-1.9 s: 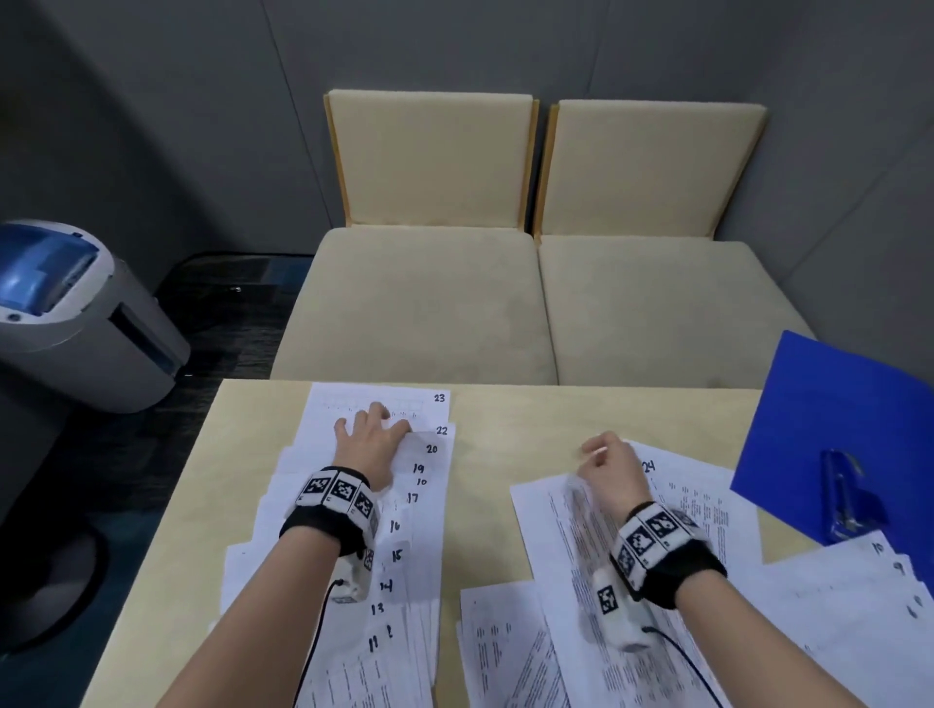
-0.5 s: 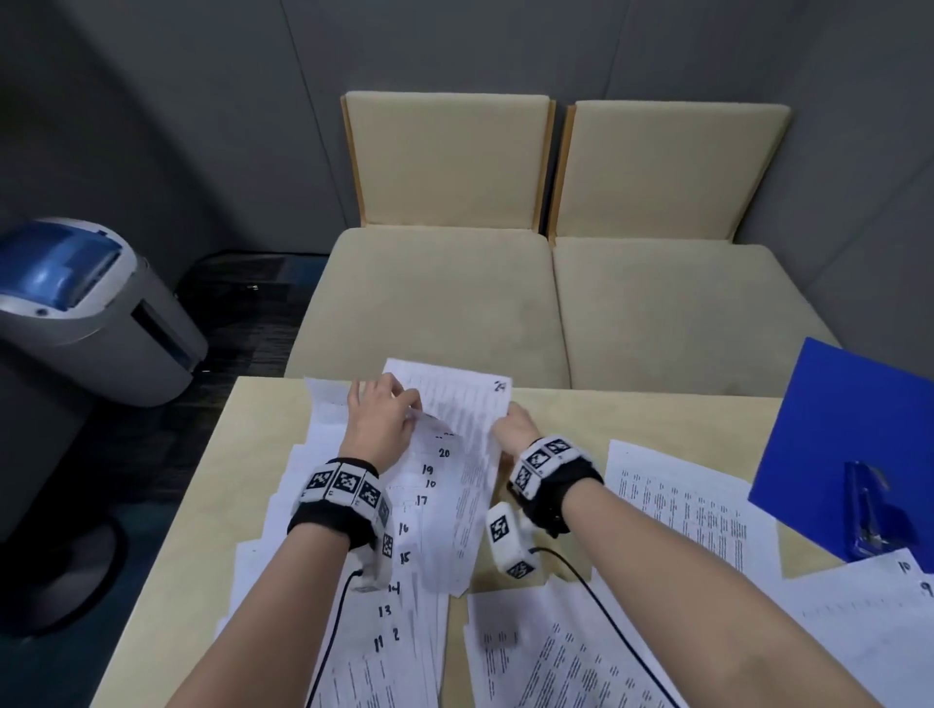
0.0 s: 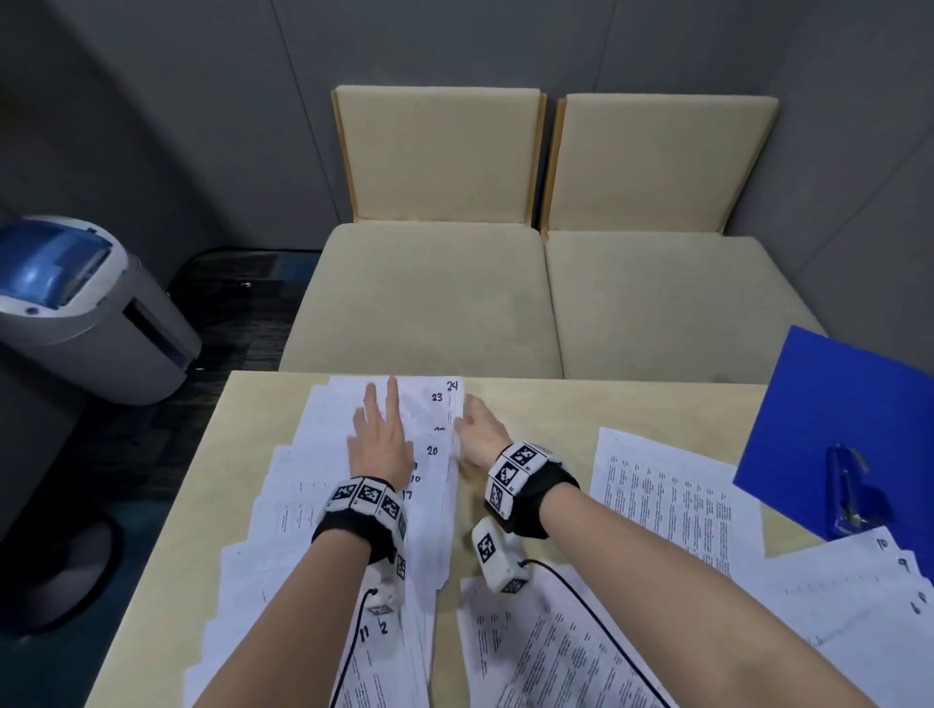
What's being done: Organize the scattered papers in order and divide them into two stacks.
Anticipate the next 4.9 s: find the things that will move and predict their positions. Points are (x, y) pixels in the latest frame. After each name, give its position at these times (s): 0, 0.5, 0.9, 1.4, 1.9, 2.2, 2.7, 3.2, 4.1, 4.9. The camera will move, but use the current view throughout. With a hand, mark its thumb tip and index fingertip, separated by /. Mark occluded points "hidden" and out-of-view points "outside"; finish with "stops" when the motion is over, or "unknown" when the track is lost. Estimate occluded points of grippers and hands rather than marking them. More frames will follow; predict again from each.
stack of printed sheets with page 1 on top: (854, 613) (854, 613) (854, 613) (854, 613) (854, 613) (854, 613) (854, 613) (854, 613) (854, 613) outside
printed sheet numbered 1: (562, 650) (562, 650) outside outside outside outside outside outside outside hidden
printed sheet numbered 2: hidden (607, 590) (606, 598) (599, 552) (619, 583) (668, 565) outside hidden hidden hidden
printed sheet numbered 7: (679, 504) (679, 504) (679, 504) (679, 504) (679, 504) (679, 504) (679, 504) (683, 559) (603, 567) (683, 596)
left hand: (408, 441)/(388, 380) (572, 550)/(547, 521) (544, 608)/(547, 566) (525, 599)/(532, 552) (538, 571)/(552, 585) (575, 539)/(572, 559) (589, 629)/(570, 557) (667, 567)/(612, 611) (572, 640)/(556, 620) (658, 598)/(646, 597)
right hand: (456, 418)/(454, 400) (707, 562)/(696, 579) (708, 704)/(713, 674) (765, 624)/(745, 622) (727, 617)/(742, 625) (748, 615)/(730, 588) outside (873, 675)/(835, 621) (688, 629)/(680, 581) (831, 648)/(817, 620)

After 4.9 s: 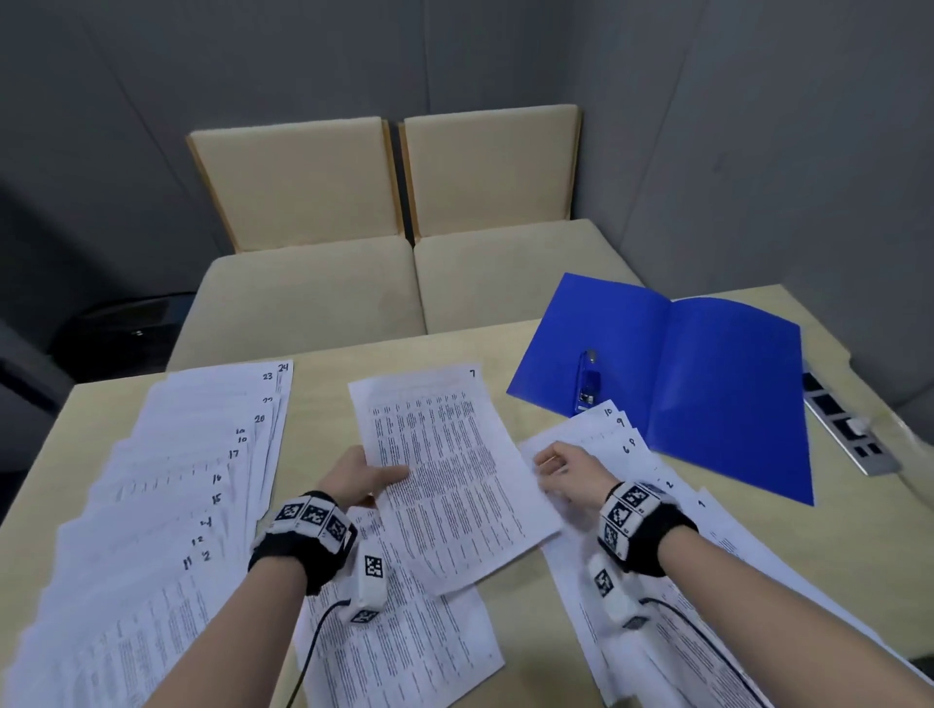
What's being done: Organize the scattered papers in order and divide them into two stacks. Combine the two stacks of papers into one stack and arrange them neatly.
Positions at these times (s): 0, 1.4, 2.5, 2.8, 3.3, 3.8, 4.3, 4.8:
stack of printed sheets with higher page numbers: (153, 533) (153, 533) (153, 533) (146, 546) (151, 537) (143, 526) (181, 517) (235, 528)
stack of printed sheets with page 1 on top: (686, 562) (691, 592) (601, 483) stops
printed sheet numbered 7: (452, 474) (594, 450) hidden hidden hidden hidden hidden hidden
printed sheet numbered 25: (409, 628) (409, 628) (333, 596) (306, 580) (314, 457) (235, 432) (271, 432) (281, 445)
left hand: (410, 469)/(404, 471) (566, 506)/(561, 499) (282, 483)/(218, 465) (273, 478)/(220, 463) (255, 494)/(219, 454) (235, 488)/(230, 447) (232, 459)/(224, 428) (184, 579)/(109, 562)
right hand: (547, 481)/(538, 464) (618, 494)/(611, 475) (398, 549)/(432, 494) (403, 551)/(416, 479) (428, 418)/(448, 379) (348, 408)/(345, 394) (346, 417)/(363, 408) (365, 430)/(362, 428)

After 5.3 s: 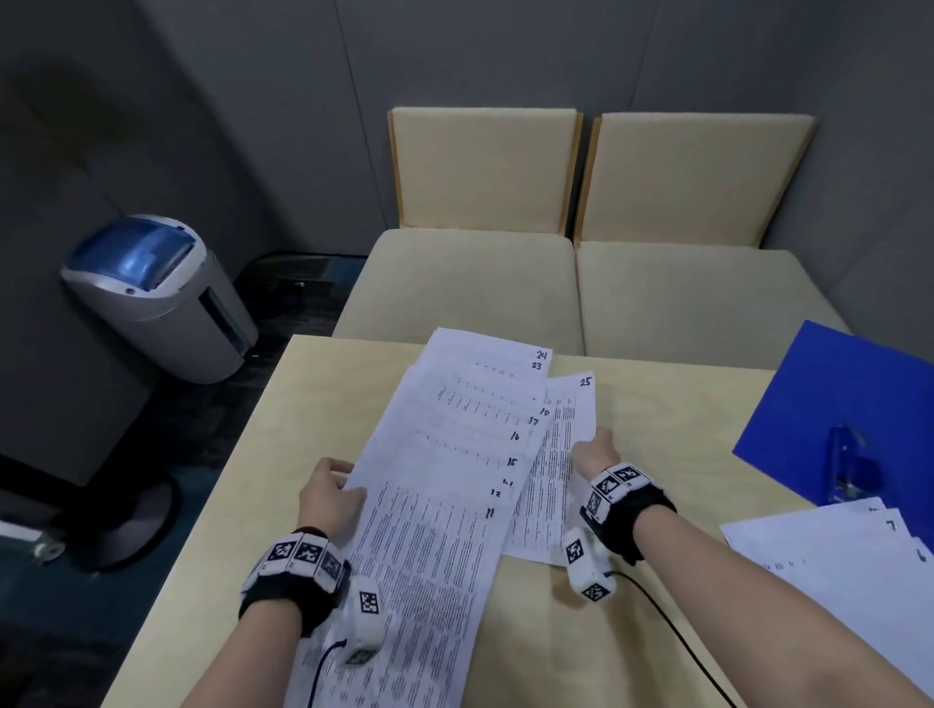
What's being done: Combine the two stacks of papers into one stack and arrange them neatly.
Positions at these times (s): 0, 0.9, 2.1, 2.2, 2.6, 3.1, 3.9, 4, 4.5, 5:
stack of printed sheets with higher page numbers: (430, 504) (494, 488) (538, 487) (553, 432) (616, 291) (593, 387) (590, 413) (588, 427) (600, 435) (578, 514)
left hand: (356, 490)/(350, 474) (438, 461)/(421, 434) (483, 435)/(476, 406) (490, 389)/(481, 368) (531, 350)/(507, 332) (517, 391)/(484, 361) (503, 382)/(482, 345) (508, 390)/(482, 354) (514, 404)/(500, 381) (496, 439)/(490, 418)
right hand: (584, 449)/(593, 436) (561, 445)/(598, 442) (590, 486)/(601, 439) (608, 435)/(619, 393) (623, 359)/(636, 332) (616, 403)/(641, 367) (632, 381)/(649, 354) (637, 381)/(669, 350) (670, 395)/(660, 329) (650, 447)/(660, 404)

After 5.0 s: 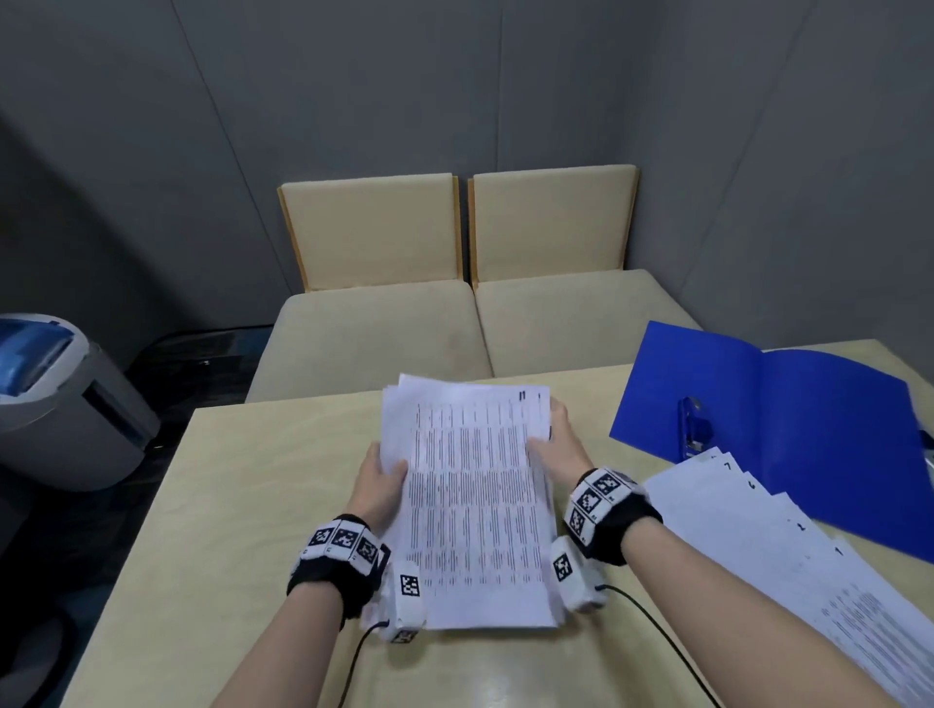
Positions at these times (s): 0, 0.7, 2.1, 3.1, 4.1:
stack of printed sheets with higher page numbers: (470, 504) (491, 560) (491, 560) (491, 560) hidden
stack of printed sheets with page 1 on top: (795, 569) (805, 622) (809, 375) (761, 428) (484, 570)
left hand: (404, 463)/(397, 446) (590, 530)/(566, 504) (637, 404)/(618, 365) (608, 423)/(600, 409) (396, 537)/(375, 524)
right hand: (529, 439)/(532, 402) (793, 567)/(796, 532) (728, 398)/(742, 372) (749, 390)/(742, 352) (543, 532)/(536, 520)

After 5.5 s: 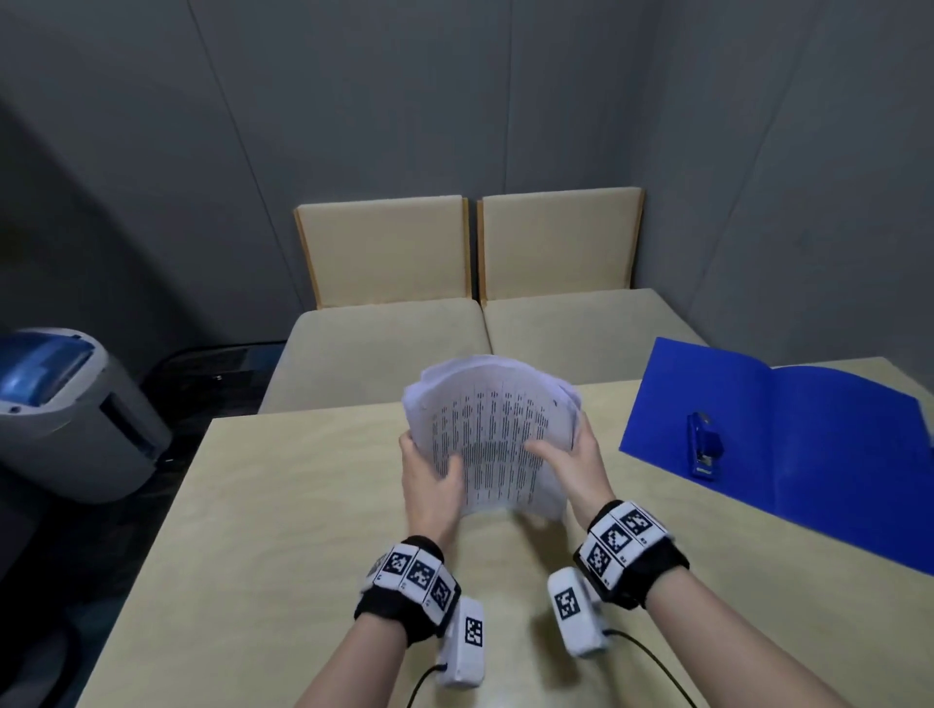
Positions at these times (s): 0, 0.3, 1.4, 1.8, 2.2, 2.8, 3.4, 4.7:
stack of printed sheets with page 1 on top: (492, 438) (500, 442) (508, 441) (505, 440) (497, 444) (506, 451) stops
left hand: (454, 455)/(432, 438) (459, 422)/(424, 415) (451, 375)/(430, 373) (441, 414)/(431, 398) (446, 425)/(439, 403) (468, 413)/(448, 411) (413, 439)/(401, 428) (490, 418)/(460, 425)
right hand: (529, 442)/(546, 408) (559, 410)/(589, 364) (568, 397)/(592, 342) (564, 393)/(573, 368) (569, 409)/(540, 362) (566, 414)/(558, 408) (571, 449)/(574, 431) (590, 432)/(578, 419)

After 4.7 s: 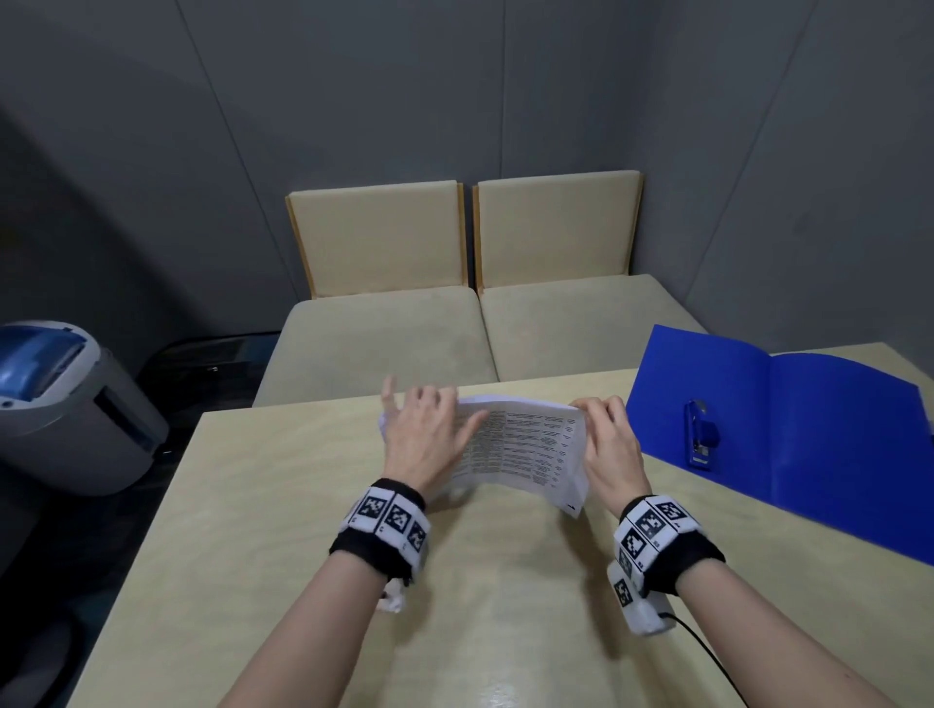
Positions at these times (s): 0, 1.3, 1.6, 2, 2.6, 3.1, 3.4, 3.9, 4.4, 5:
stack of printed sheets with page 1 on top: (492, 450) (496, 444) (495, 446) (494, 445) (500, 444) (501, 456) (503, 481) (518, 606) stops
left hand: (481, 412)/(451, 419) (450, 443)/(437, 429) (448, 442)/(436, 434) (448, 446)/(440, 436) (419, 371)/(426, 397) (436, 401)/(430, 400) (441, 386)/(424, 373) (445, 535)/(431, 532) (446, 512)/(438, 517) (430, 505)/(439, 494)
right hand: (584, 425)/(571, 411) (539, 421)/(551, 402) (578, 405)/(585, 351) (579, 387)/(567, 352) (591, 401)/(565, 367) (591, 401)/(563, 370) (588, 374)/(560, 361) (567, 493)/(541, 486) (564, 499)/(555, 478) (562, 500)/(538, 487)

